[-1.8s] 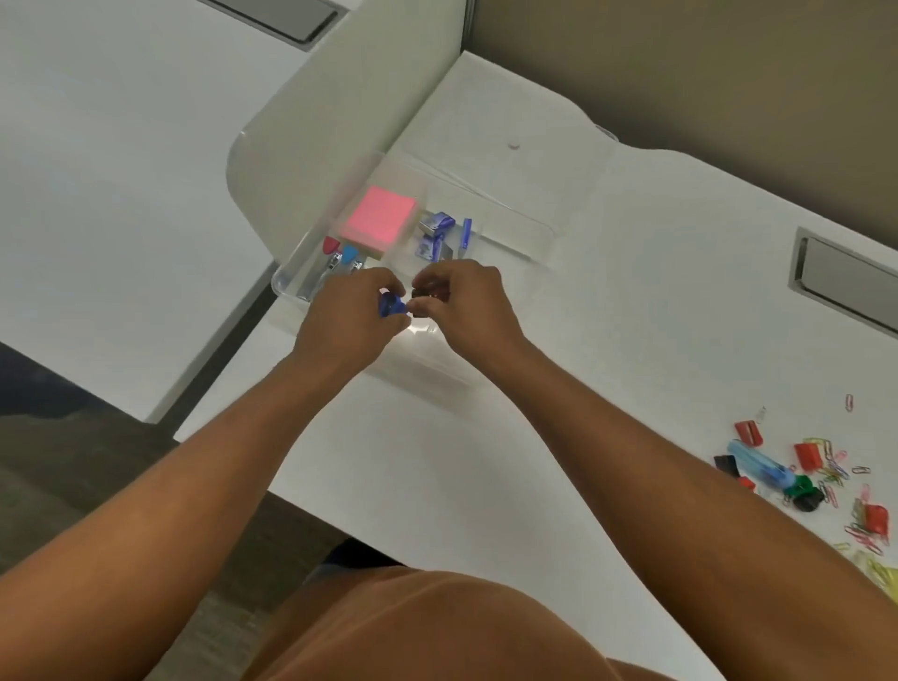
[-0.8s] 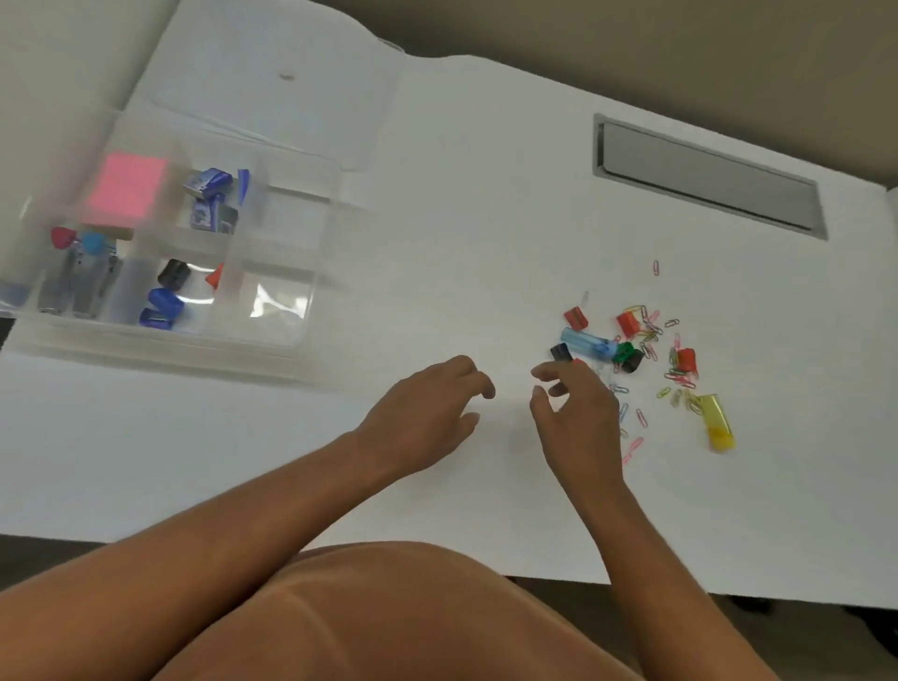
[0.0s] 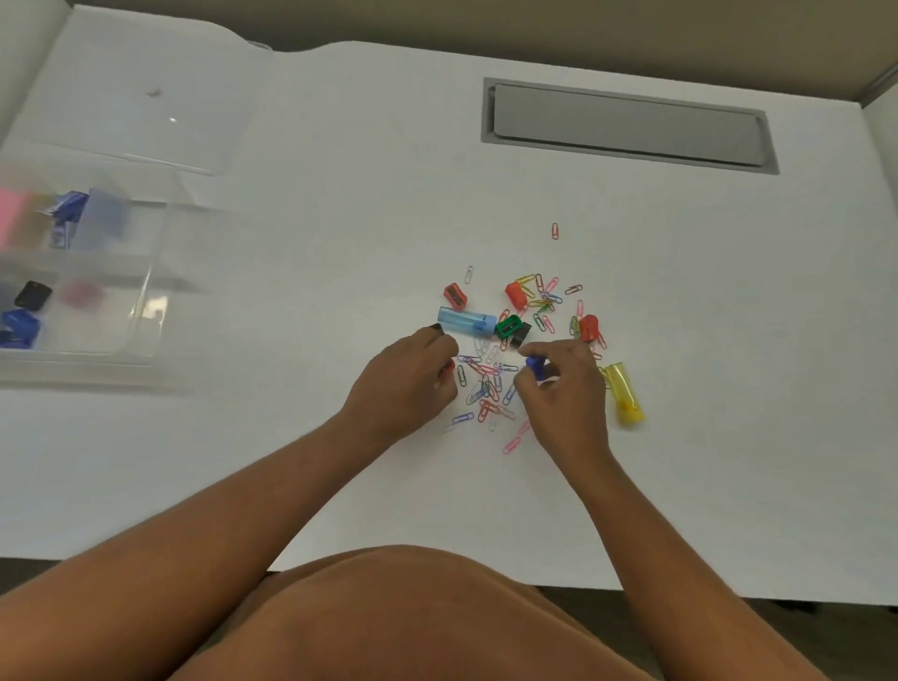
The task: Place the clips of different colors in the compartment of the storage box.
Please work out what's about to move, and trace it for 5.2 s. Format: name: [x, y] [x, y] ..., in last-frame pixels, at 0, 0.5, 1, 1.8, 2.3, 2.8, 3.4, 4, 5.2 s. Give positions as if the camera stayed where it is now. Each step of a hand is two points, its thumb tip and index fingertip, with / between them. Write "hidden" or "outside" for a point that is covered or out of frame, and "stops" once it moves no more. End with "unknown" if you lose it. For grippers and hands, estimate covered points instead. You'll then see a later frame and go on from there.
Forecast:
small red clip: [442, 345] [439, 342] [437, 339] [381, 365] [87, 339] outside [17, 331] stops
small black clip: [436, 329] [441, 339] [449, 340] [404, 362] [115, 331] outside [22, 309] stops
small blue clip: [537, 366] [524, 348] [541, 369] [445, 377] [162, 341] [80, 314] outside stops
small black clip: [521, 334] [533, 340] [547, 346] [438, 359] [129, 324] outside stops
small green clip: [508, 327] [508, 327] [508, 327] [508, 327] [508, 327] [508, 327] [508, 327] [508, 327] [593, 323]
left hand: [447, 365]/[446, 357] [454, 343]/[443, 331] [454, 350]/[449, 329] [399, 377]/[404, 345] [108, 348]/[99, 311] outside [205, 365]/[200, 329] [442, 327]/[473, 285] [506, 316]/[522, 292]
right hand: [522, 367]/[525, 346] [518, 348]/[516, 319] [538, 351]/[546, 331] [447, 356]/[424, 346] [163, 322]/[138, 313] outside [232, 331]/[216, 316] [503, 329]/[518, 298] [586, 324]/[585, 316]

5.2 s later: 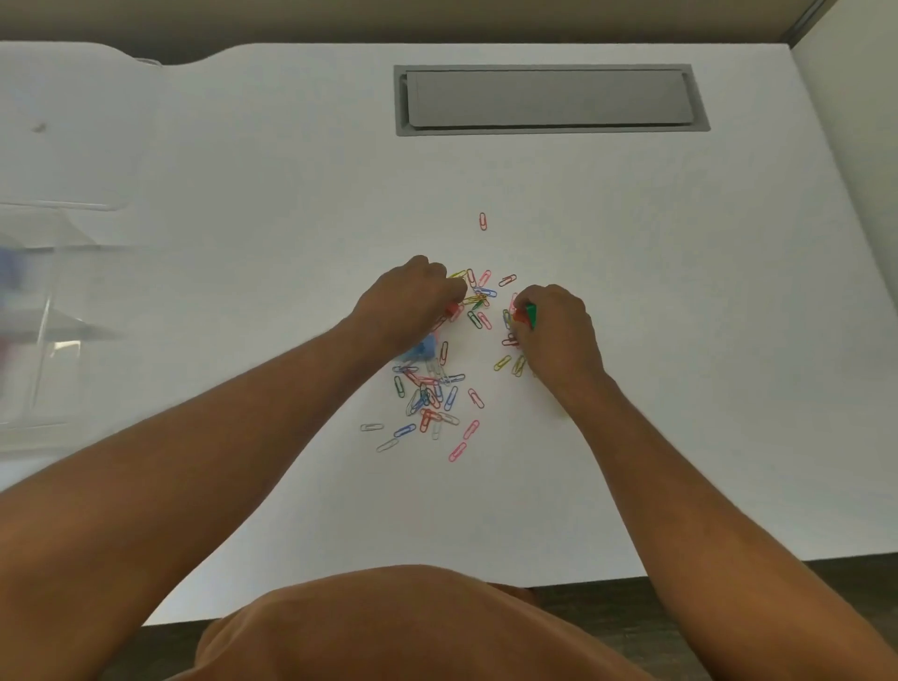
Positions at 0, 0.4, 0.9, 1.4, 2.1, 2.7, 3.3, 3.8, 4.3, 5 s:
blue translucent dispenser: [418, 348] [418, 348] [418, 348] [418, 348] [418, 348] [418, 348] [407, 339] [220, 393] outside outside
yellow translucent dispenser: [566, 381] [566, 381] [566, 381] [566, 381] [566, 381] [560, 373] [554, 364] [301, 385] [39, 397] [19, 260]
small green clip: [530, 313] [463, 349] [212, 345] outside outside stops
small red clip: hidden [388, 313] [26, 394] outside outside stops
small red clip: hidden [408, 308] [51, 390] outside outside stops
small red clip: hidden [451, 334] [138, 391] outside outside stops
left hand: [439, 318]/[453, 291] [408, 312]/[412, 291] [18, 400]/[23, 382] outside [85, 420]/[86, 383] [393, 380]/[418, 348] [401, 350]/[414, 312] [222, 393]/[205, 351] outside outside
right hand: [521, 316]/[519, 308] [454, 330]/[445, 313] [91, 386]/[87, 377] outside [148, 407]/[119, 396] [522, 393]/[517, 373] [535, 382]/[546, 328] [290, 382]/[297, 380] [9, 392]/[21, 361] outside/[10, 235]

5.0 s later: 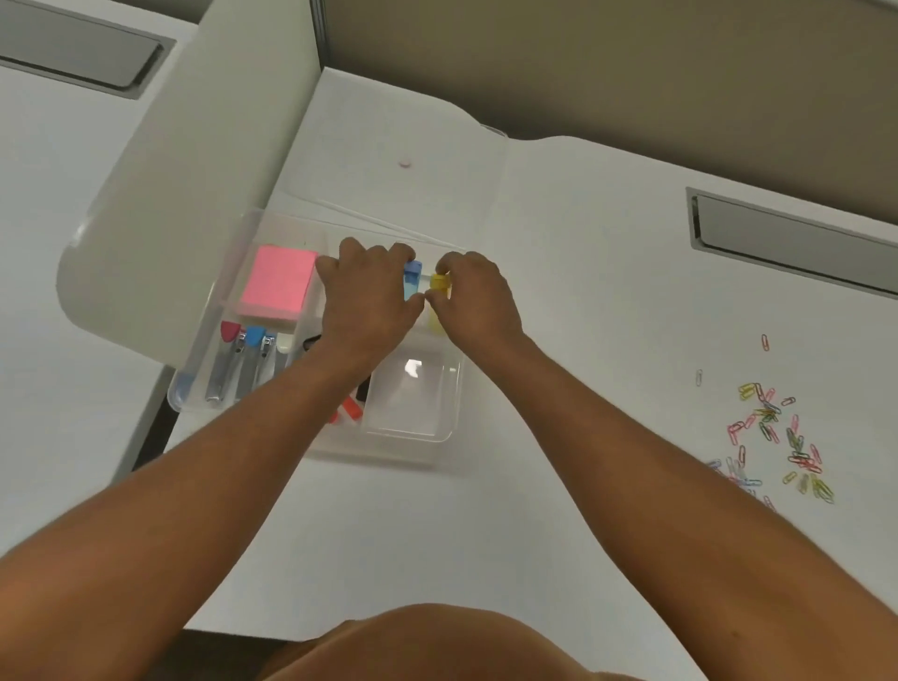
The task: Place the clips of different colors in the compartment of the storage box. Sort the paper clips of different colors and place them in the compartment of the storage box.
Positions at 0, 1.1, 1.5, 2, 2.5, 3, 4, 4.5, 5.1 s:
blue translucent dispenser: [411, 279] [403, 305] stops
yellow translucent dispenser: [439, 292] [435, 313] stops
bunch of colored paper clips: hidden hidden [748, 502] [717, 481] [699, 459] [664, 457] [422, 402] [422, 402] hidden
bunch of colored paper clips: hidden [854, 491] [839, 469] [776, 493] [792, 483] [700, 468] [447, 396] [447, 396] hidden
left hand: [420, 289]/[407, 257] [650, 525]/[656, 483] [740, 515]/[763, 465] [699, 502]/[705, 482] [700, 467]/[709, 463] [671, 464]/[661, 450] [428, 387]/[438, 360] [625, 434]/[634, 392] [770, 405]/[751, 360]
right hand: [433, 284]/[442, 270] [742, 513]/[739, 486] [768, 469]/[788, 436] [745, 529]/[736, 488] [767, 484]/[766, 475] [680, 453]/[691, 446] [460, 366]/[442, 364] [640, 376]/[634, 366] [778, 372]/[788, 336]

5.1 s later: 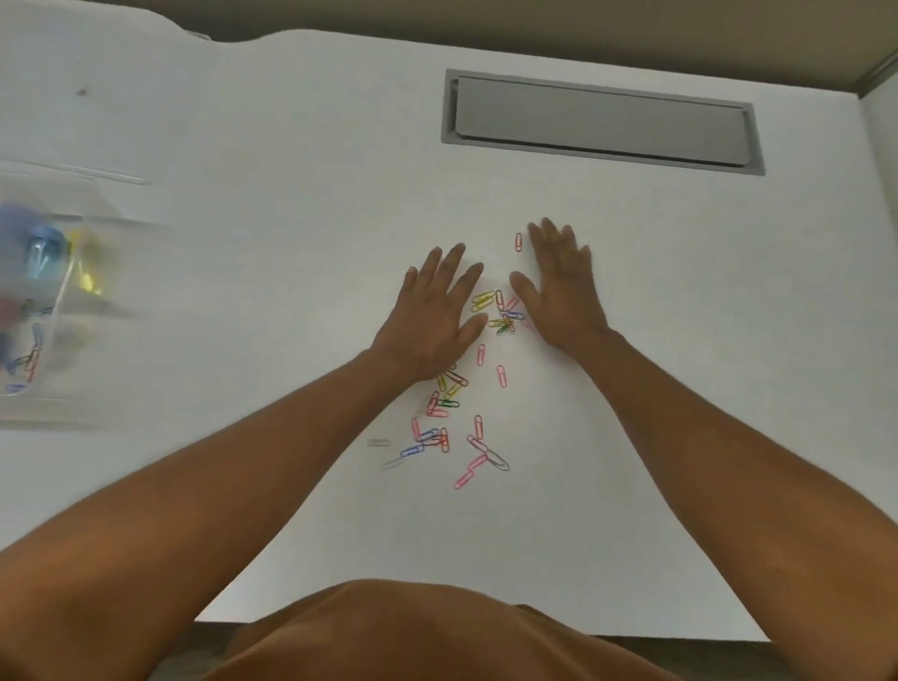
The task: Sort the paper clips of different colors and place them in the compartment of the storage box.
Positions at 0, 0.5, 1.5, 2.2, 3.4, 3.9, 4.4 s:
bunch of colored paper clips: [448, 389] [450, 394] [451, 412] [320, 403] outside outside hidden
bunch of colored paper clips: [501, 312] [479, 343] hidden [381, 395] [25, 341] [25, 341] hidden
bunch of colored paper clips: hidden hidden hidden hidden [255, 470] [324, 467] [384, 464]
bunch of colored paper clips: hidden hidden hidden hidden [422, 408] [422, 408] [473, 435]
left hand: [483, 312]/[473, 263] [459, 405]/[451, 352] [421, 408]/[433, 409] [334, 407]/[332, 400] outside [229, 469]/[255, 436] [390, 452]/[415, 428]
right hand: [517, 274]/[535, 229] [467, 376]/[466, 338] [482, 415]/[475, 426] [375, 401]/[370, 387] outside [334, 458]/[334, 425] [455, 452]/[473, 418]

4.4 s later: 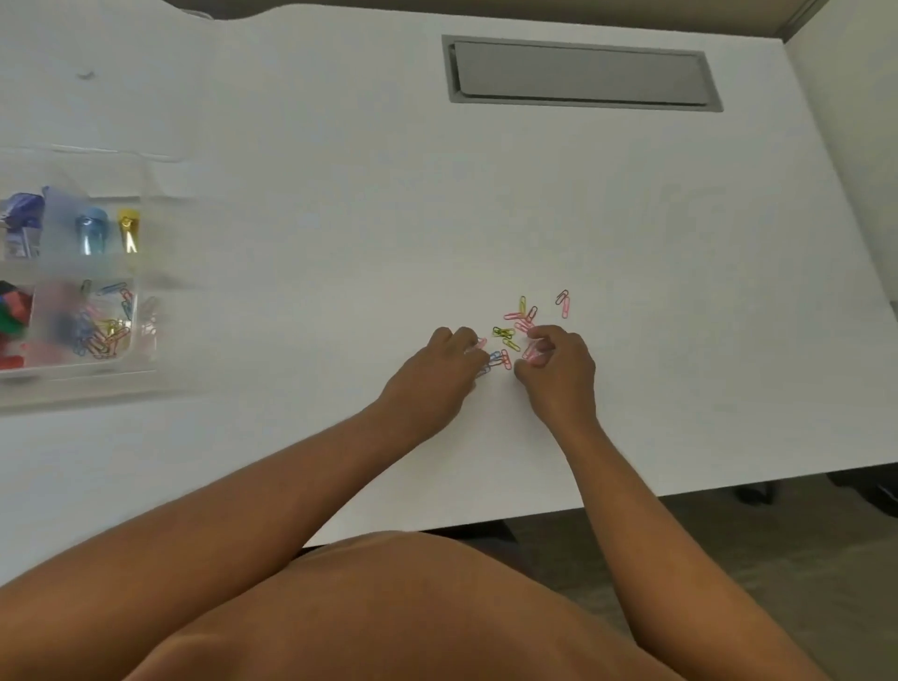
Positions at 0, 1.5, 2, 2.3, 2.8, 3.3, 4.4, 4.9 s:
bunch of colored paper clips: [491, 358] hidden [449, 330] [314, 318] outside hidden hidden hidden
bunch of colored paper clips: [533, 348] hidden [495, 320] [381, 312] [72, 284] hidden hidden hidden
few pink and red paper clips: hidden hidden hidden hidden hidden hidden [491, 363] [485, 386]
few pink and red paper clips: hidden hidden hidden hidden hidden [505, 333] [505, 333] [504, 373]
left hand: [464, 373]/[481, 352] [466, 355]/[472, 358] [433, 330]/[427, 323] [334, 317]/[327, 306] [51, 315]/[42, 298] [74, 288]/[77, 269] [477, 369]/[476, 337] [477, 397]/[480, 374]
right hand: [520, 366]/[530, 335] [522, 341]/[510, 347] [493, 319]/[495, 314] [380, 310]/[379, 306] [81, 290]/[72, 277] [122, 266]/[93, 261] [533, 320]/[522, 302] [515, 382]/[498, 360]

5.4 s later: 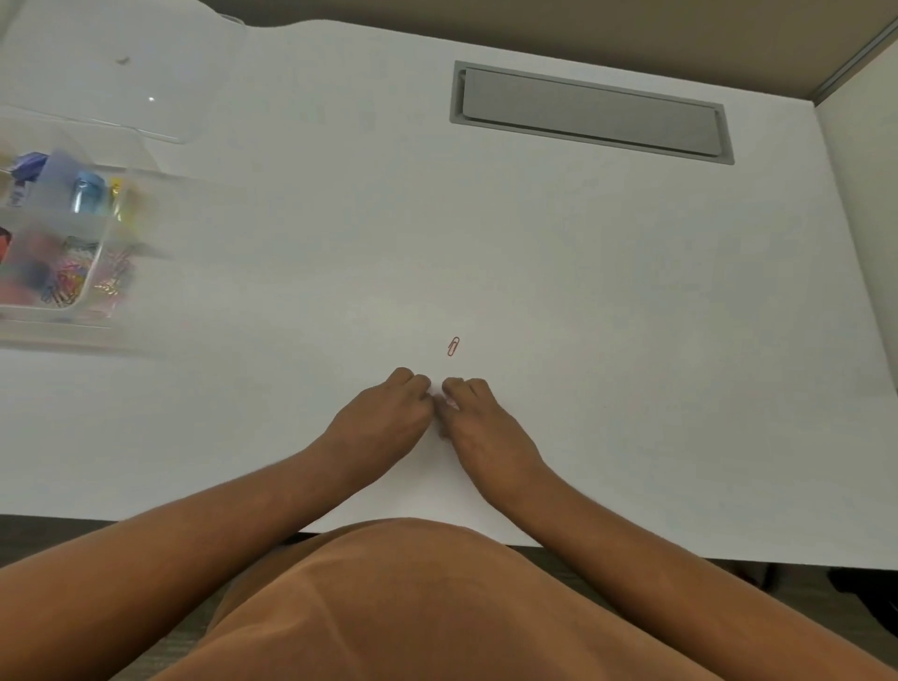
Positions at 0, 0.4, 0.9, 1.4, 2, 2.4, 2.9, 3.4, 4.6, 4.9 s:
few pink and red paper clips: [415, 386] [406, 374] [394, 359] [126, 281] [44, 267] hidden hidden hidden hidden hidden
few pink and red paper clips: [440, 381] [438, 375] [436, 367] [164, 295] [42, 259] hidden hidden hidden hidden hidden
few white and dark paper clips: hidden hidden [421, 405] [421, 405] [421, 405] [421, 405] [415, 409] [385, 392] [348, 347] [335, 356]
left hand: [408, 406]/[423, 399] [406, 395]/[410, 402] [393, 370]/[388, 365] [126, 291]/[119, 282] [8, 256]/[18, 243] [230, 337]/[244, 326] [339, 411]/[347, 350] [338, 410]/[347, 349] [346, 359]/[351, 342] [336, 345]/[350, 350]
right hand: [453, 422]/[437, 398] [458, 408]/[446, 414] [436, 370]/[438, 358] [165, 300]/[170, 292] [57, 234]/[32, 232] [457, 329]/[434, 316] [428, 429]/[437, 387] [391, 408]/[389, 361] [355, 351]/[365, 347] [340, 349]/[339, 341]

